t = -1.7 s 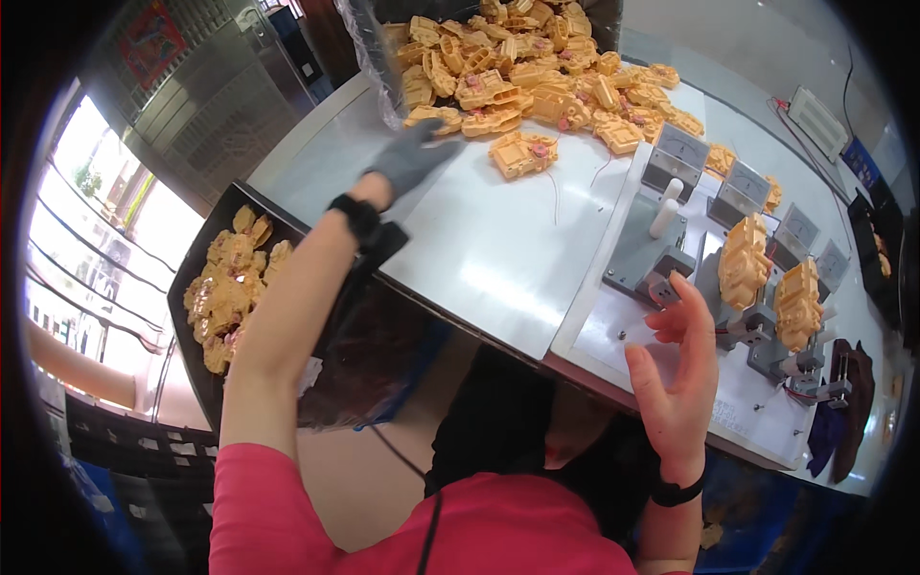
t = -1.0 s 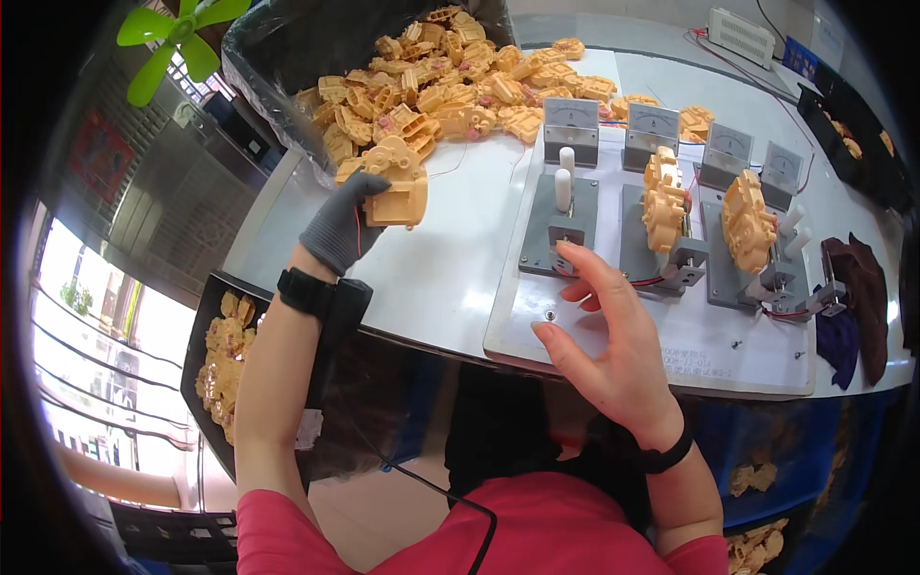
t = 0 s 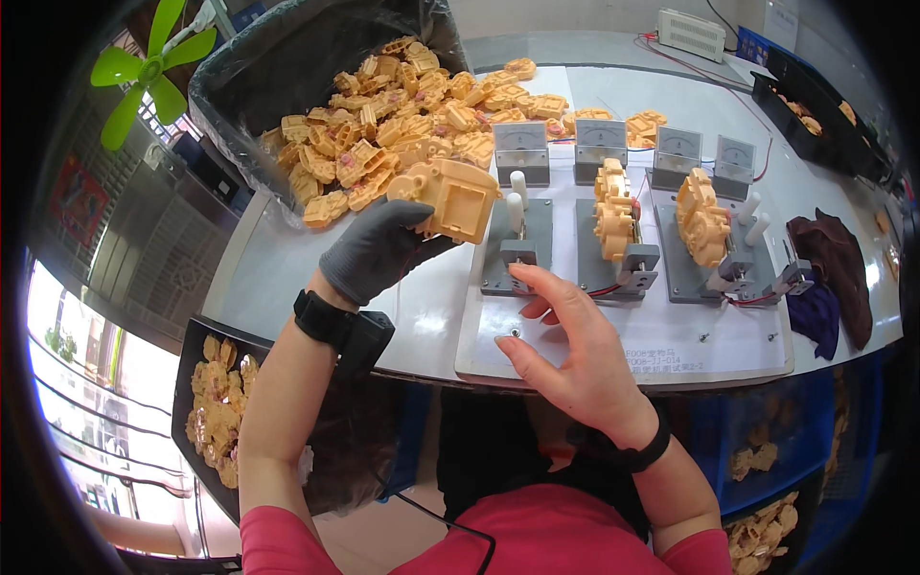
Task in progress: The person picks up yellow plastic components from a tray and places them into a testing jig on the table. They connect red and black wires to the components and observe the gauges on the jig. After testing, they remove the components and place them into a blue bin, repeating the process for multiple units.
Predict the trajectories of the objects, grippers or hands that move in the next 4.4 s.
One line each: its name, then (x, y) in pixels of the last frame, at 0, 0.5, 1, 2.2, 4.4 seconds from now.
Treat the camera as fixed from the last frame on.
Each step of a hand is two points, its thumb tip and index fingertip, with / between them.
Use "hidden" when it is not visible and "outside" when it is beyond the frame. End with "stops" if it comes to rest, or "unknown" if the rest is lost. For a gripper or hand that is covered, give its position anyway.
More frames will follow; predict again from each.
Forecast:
yellow plastic gearbox with red wire: (448, 198) (453, 178) (470, 172) (520, 221) (508, 205)
left hand: (419, 205)/(443, 185) (452, 199)/(440, 161) (451, 184)/(459, 160) (510, 250)/(560, 188) unknown
right hand: (507, 347)/(518, 270) (508, 352)/(512, 292) (503, 353)/(511, 291) (512, 336)/(530, 274) (600, 342)/(618, 344)

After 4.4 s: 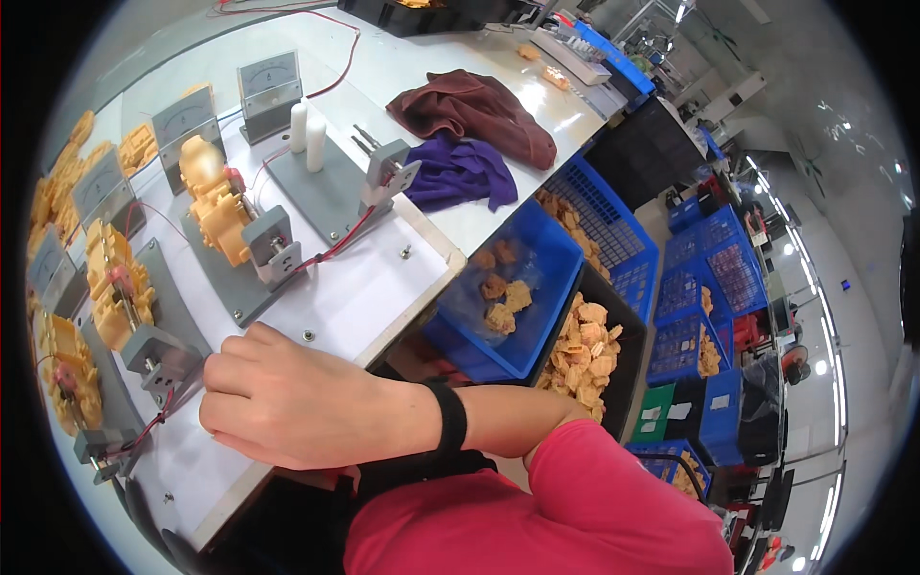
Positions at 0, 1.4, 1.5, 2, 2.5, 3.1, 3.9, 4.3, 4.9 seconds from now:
yellow plastic gearbox: (118, 285) (118, 285) (118, 285) (118, 285) (118, 285) (118, 285) (127, 296) hidden (505, 298)
right hand: (223, 434)/(236, 423) (243, 418)/(233, 412) (244, 422)/(232, 419) (245, 418)/(233, 417) (243, 418)/(237, 417) (234, 414)/(234, 408) (179, 417)/(152, 360) (172, 442)/(145, 370) (517, 295)/(503, 292)

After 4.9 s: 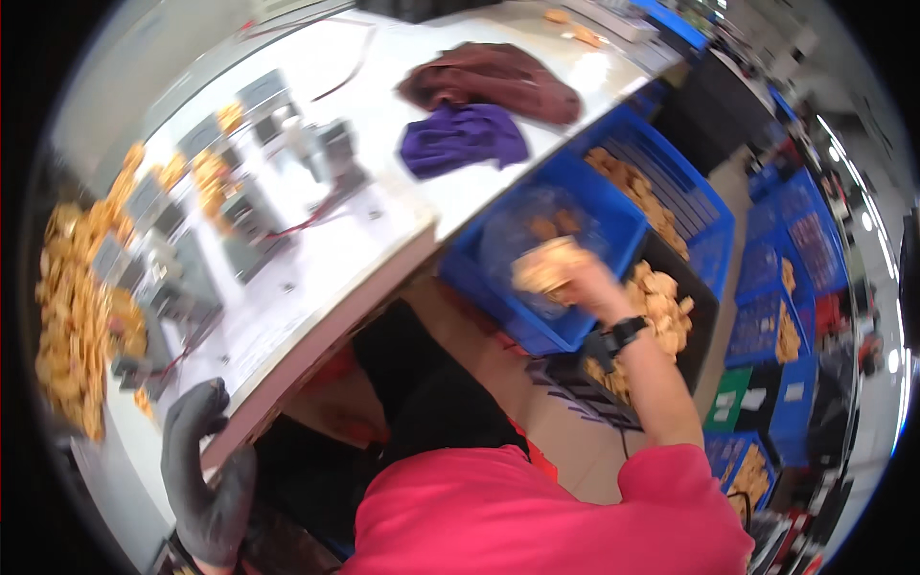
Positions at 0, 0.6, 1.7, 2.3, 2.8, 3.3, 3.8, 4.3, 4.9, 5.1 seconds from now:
left hand: (239, 458)/(208, 393) (174, 430)/(146, 405) (201, 433)/(193, 422) (185, 428)/(183, 418) (184, 427)/(183, 417) (187, 429)/(172, 400) (193, 424)/(172, 399) (187, 419)/(167, 398) stops
right hand: (556, 264)/(544, 260) (455, 217)/(448, 209) (323, 283)/(317, 274) (301, 288)/(305, 279) stops

